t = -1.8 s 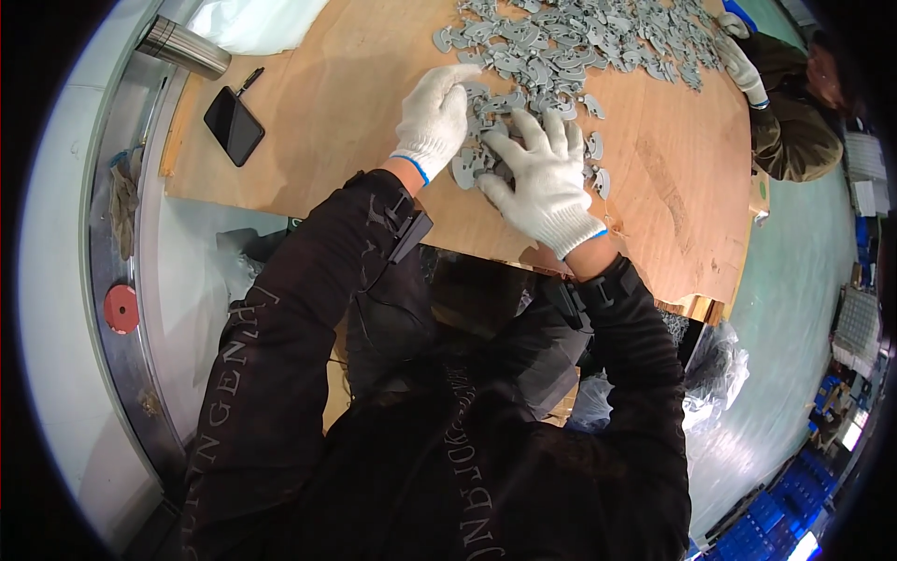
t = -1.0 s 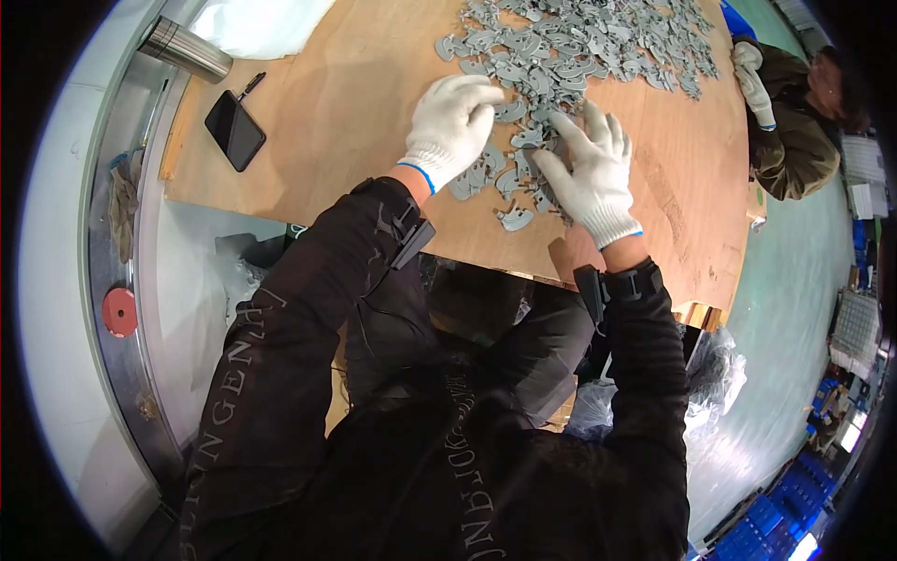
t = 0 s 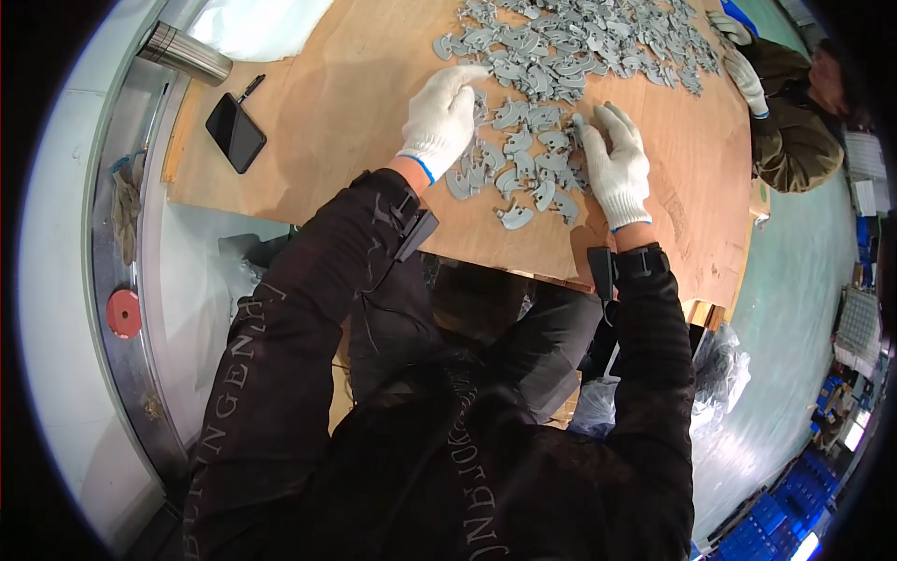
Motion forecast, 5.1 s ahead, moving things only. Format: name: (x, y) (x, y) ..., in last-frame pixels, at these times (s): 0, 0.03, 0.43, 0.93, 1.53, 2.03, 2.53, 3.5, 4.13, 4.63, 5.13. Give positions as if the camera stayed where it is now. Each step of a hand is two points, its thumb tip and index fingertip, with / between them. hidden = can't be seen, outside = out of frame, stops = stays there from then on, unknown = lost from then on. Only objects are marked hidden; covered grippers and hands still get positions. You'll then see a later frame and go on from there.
batch of flat grey plastic parts: (524, 160) (524, 160) (518, 166) (514, 240) (503, 304) hidden hidden hidden hidden hidden hidden
batch of flat grey plastic parts: hidden hidden hidden hidden hidden (521, 69) (558, 85) (551, 154) (551, 170) (537, 168) (530, 171)
left hand: (463, 95)/(477, 77) (465, 96)/(480, 77) (501, 132)/(513, 99) (517, 214)/(524, 182) (496, 292)/(507, 277) (469, 160)/(462, 121) (547, 86)/(550, 52) (520, 174)/(533, 144) (524, 165)/(540, 154) (488, 153)/(497, 146) (432, 138)/(453, 129)
right hand: (589, 128)/(598, 113) (585, 127)/(597, 111) (544, 143)/(566, 112) (524, 206)/(533, 176) (521, 282)/(523, 258) (575, 224)/(592, 206) (575, 121)/(604, 94) (593, 207)/(584, 180) (589, 192)/(582, 168) (593, 194)/(587, 178) (582, 197)/(576, 168)

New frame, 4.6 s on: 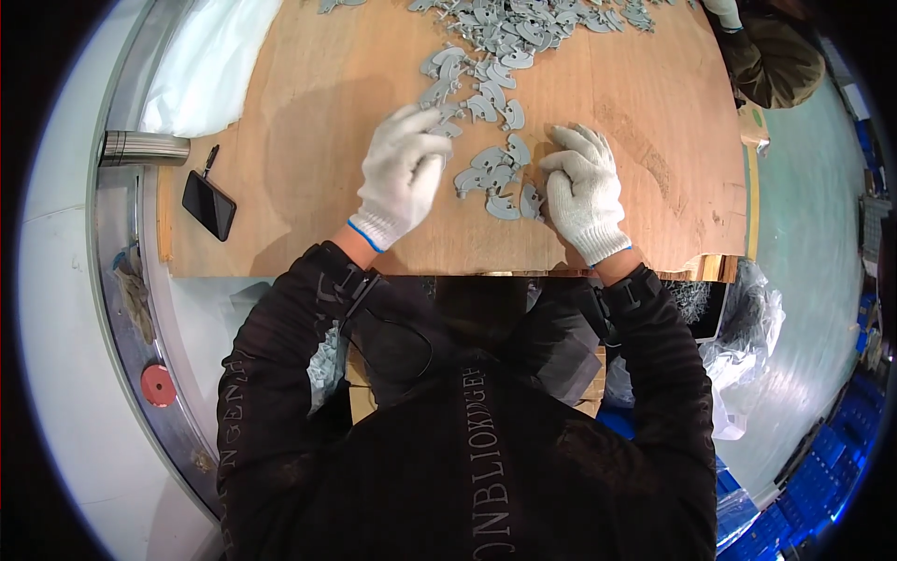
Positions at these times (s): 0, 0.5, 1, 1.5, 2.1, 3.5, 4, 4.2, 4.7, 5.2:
left hand: (439, 157)/(445, 148) (381, 159)/(396, 145) (420, 176)/(433, 148) (422, 184)/(423, 136) (389, 140)/(392, 119) (392, 98)/(393, 83) (438, 109)/(444, 85) (434, 105)/(434, 85) (437, 119)/(446, 105) (453, 132)/(458, 117)
right hand: (562, 169)/(551, 153) (550, 176)/(535, 146) (561, 172)/(553, 166) (568, 172)/(555, 164) (564, 167)/(555, 158) (542, 134)/(544, 128) (502, 135)/(514, 88) (500, 142)/(510, 92) (517, 135)/(517, 126) (513, 116)/(521, 75)

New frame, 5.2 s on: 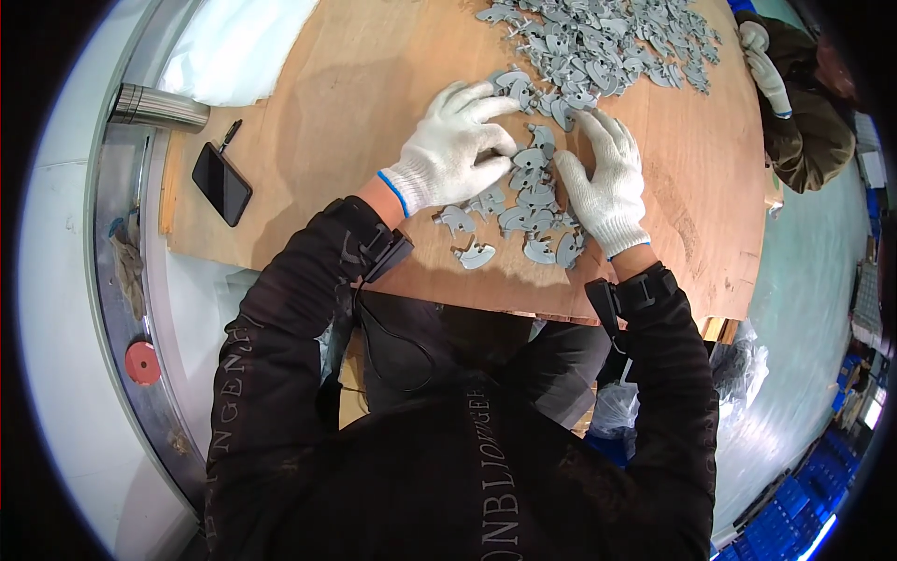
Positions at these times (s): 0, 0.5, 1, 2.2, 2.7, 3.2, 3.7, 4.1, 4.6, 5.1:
batch of flat grey plastic parts: (524, 196) (523, 194) (521, 191) (518, 185) (518, 183) (522, 244) (512, 300) (507, 310) hidden hidden
heap of grey plastic parts: hidden hidden hidden hidden hidden hidden hidden hidden (573, 35) (552, 17)
left hand: (498, 158)/(506, 144) (511, 112)/(518, 100) (501, 96)/(515, 77) (454, 64)/(461, 44) (499, 84)/(510, 58) (534, 192)/(535, 154) (517, 263)/(522, 233) (495, 322)/(507, 300) (465, 171)/(444, 122) outside
right hand: (562, 155)/(578, 115) (557, 161)/(571, 119) (572, 152)/(579, 119) (598, 126)/(590, 98) (579, 119)/(577, 89) (540, 194)/(537, 162) (525, 269)/(531, 239) (523, 330)/(519, 312) (602, 228)/(622, 200) (589, 56)/(634, 37)

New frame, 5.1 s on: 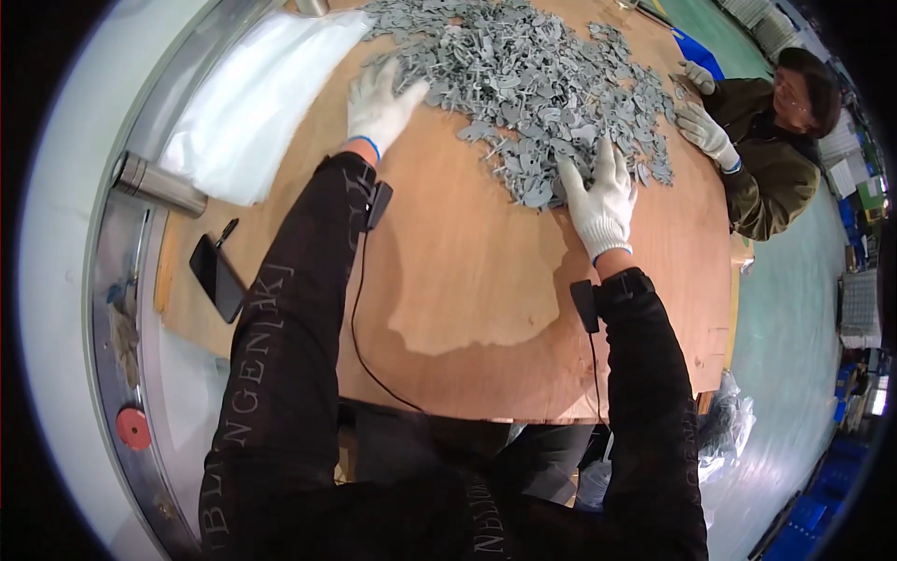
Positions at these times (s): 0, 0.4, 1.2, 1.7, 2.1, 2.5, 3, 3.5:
heap of grey plastic parts: (530, 133) (511, 159) (524, 295) (500, 274) (513, 261) stops
bunch of grey plastic sprues: hidden hidden hidden (519, 272) (558, 271) (579, 365) stops
left hand: (425, 86)/(396, 57) (497, 104)/(478, 70) (473, 309)/(500, 279) (437, 268)/(450, 240) (413, 322)/(440, 305) (442, 328)/(463, 308) (427, 298)/(443, 285) (392, 296)/(406, 290)
right hand: (563, 167)/(605, 141) (531, 167)/(549, 134) (582, 315)/(590, 279) (532, 278)/(519, 254) (554, 272)/(555, 256) (599, 348)/(601, 342) (592, 351)/(593, 342) (592, 352)/(592, 344)

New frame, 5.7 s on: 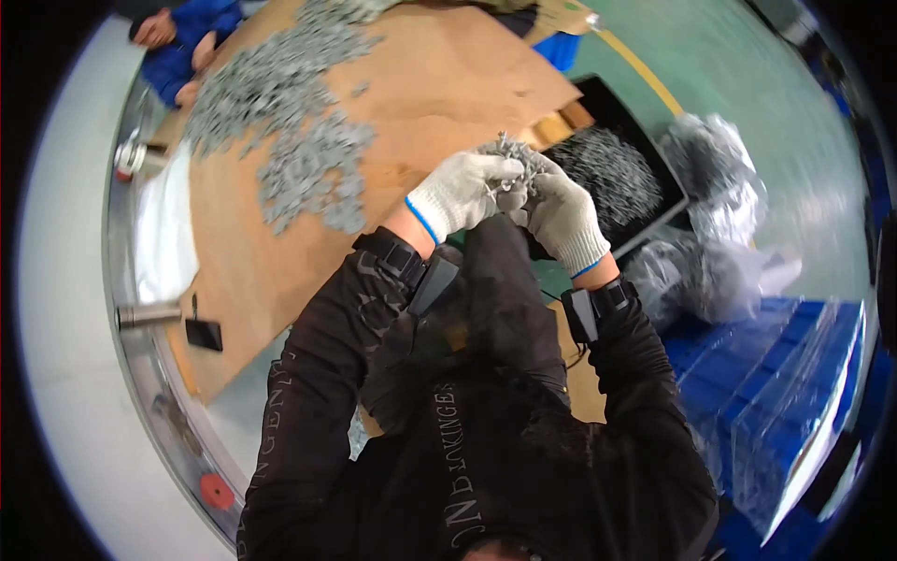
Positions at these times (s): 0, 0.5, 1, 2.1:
heap of grey plastic parts: (315, 171) (315, 171) (315, 171) (335, 178)
bunch of grey plastic sprues: (516, 168) (648, 166) hidden hidden
left hand: (508, 168)/(521, 161) (641, 152)/(657, 143) (681, 167)/(669, 134) (290, 179)/(290, 153)
right hand: (541, 171)/(518, 154) (676, 158)/(657, 145) (678, 180)/(682, 162) (317, 139)/(291, 128)

